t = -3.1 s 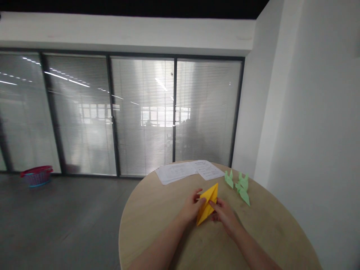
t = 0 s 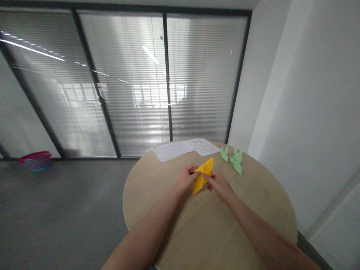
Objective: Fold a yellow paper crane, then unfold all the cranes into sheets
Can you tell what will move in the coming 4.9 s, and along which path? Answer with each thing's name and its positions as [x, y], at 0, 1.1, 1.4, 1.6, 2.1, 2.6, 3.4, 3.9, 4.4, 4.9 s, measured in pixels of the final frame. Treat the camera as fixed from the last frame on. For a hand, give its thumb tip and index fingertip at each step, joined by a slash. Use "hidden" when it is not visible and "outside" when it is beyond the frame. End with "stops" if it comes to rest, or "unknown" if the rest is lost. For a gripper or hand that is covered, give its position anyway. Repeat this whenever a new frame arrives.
yellow folded paper: [203, 175] [200, 184] [202, 179] [205, 175] [207, 173] [210, 170] [206, 174] [204, 176] [202, 182] [204, 177]
left hand: [203, 173]/[200, 170] [198, 170]/[198, 174] [202, 171]/[199, 175] [204, 175]/[201, 178] [205, 177]/[203, 182] [198, 170]/[198, 173] [202, 172]/[204, 170] [204, 173]/[204, 175] [202, 170]/[201, 174] [204, 174]/[203, 176]
right hand: [202, 175]/[202, 178] [199, 182]/[200, 185] [201, 177]/[202, 180] [204, 174]/[204, 176] [206, 171]/[207, 174] [210, 168]/[210, 171] [205, 173]/[203, 175] [203, 174]/[202, 174] [200, 179]/[199, 181] [203, 174]/[202, 175]

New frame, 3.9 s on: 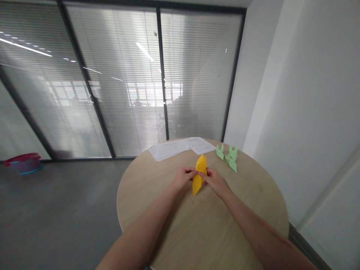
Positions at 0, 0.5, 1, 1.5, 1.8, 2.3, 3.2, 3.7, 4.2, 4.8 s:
left hand: [199, 172]/[199, 174] [197, 168]/[196, 173] [199, 172]/[199, 175] [200, 174]/[200, 177] [198, 172]/[198, 174] [198, 171]/[198, 173] [198, 169]/[197, 172] [198, 169]/[199, 172] [199, 171]/[199, 171] [198, 171]/[194, 165]
right hand: [198, 173]/[197, 173] [195, 178]/[194, 179] [198, 172]/[197, 174] [199, 172]/[198, 174] [201, 170]/[201, 167] [202, 170]/[199, 169] [199, 173]/[196, 172] [199, 172]/[199, 173] stops

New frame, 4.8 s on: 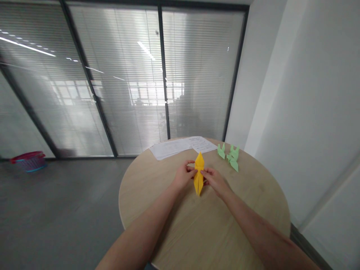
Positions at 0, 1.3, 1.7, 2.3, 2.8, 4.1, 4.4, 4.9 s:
left hand: [199, 170]/[195, 164] [198, 171]/[193, 167] [198, 171]/[194, 170] [199, 172]/[195, 169] [199, 172]/[195, 170] [200, 173]/[199, 171] [201, 172]/[200, 173] [199, 169]/[196, 172]

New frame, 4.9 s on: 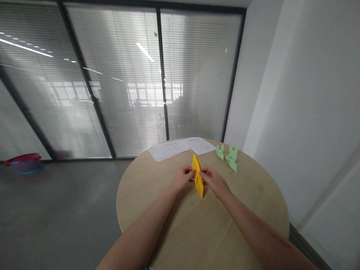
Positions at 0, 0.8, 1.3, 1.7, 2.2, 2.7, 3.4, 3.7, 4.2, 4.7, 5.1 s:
left hand: [198, 170]/[195, 174] [200, 175]/[198, 178] [199, 175]/[199, 174] [198, 175]/[200, 173] [199, 173]/[200, 174] [196, 174]/[199, 172] [196, 170]/[195, 162] [197, 170]/[195, 162] [198, 171]/[195, 164] [198, 171]/[195, 169] [198, 171]/[196, 171]

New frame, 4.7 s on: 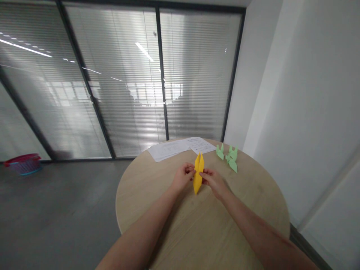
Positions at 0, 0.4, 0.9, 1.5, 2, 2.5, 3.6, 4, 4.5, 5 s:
yellow folded paper: [199, 173] [198, 175] [198, 179] [198, 184] [197, 191] [196, 188] [198, 189] [197, 189] [203, 173] [202, 171]
left hand: [198, 171]/[194, 170] [198, 171]/[196, 171] [197, 172]/[197, 171] [198, 170]/[197, 175] [193, 165]/[192, 168] [199, 177]/[197, 180] [197, 172]/[195, 175] [194, 167]/[193, 171] [204, 180]/[201, 187] [204, 179]/[201, 186]
right hand: [199, 173]/[198, 173] [199, 172]/[200, 176] [196, 175]/[195, 176] [193, 180]/[193, 181] [191, 188]/[193, 189] [191, 185]/[192, 187] [192, 186]/[193, 188] [192, 184]/[195, 188] [202, 169]/[201, 173] [202, 170]/[200, 173]

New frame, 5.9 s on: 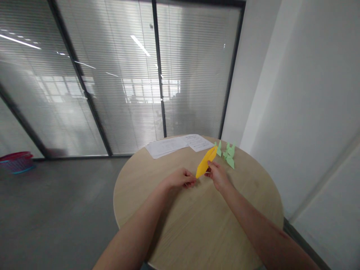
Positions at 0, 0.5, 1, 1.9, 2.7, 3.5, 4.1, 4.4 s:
yellow folded paper: [206, 162] [199, 169] [198, 172] [198, 173] [195, 170] stops
left hand: [198, 179]/[194, 185] [192, 170]/[197, 167] [195, 171]/[197, 164] [193, 172]/[198, 169] [195, 167]/[194, 170] [194, 168]/[194, 170] [195, 167]/[192, 159] [192, 166]/[190, 164]
right hand: [207, 162]/[205, 163] [201, 166]/[198, 168] [199, 167]/[195, 170] [197, 169]/[195, 170] [198, 169]/[198, 162] [197, 169]/[195, 168] [196, 170]/[195, 172] [196, 170]/[196, 173]

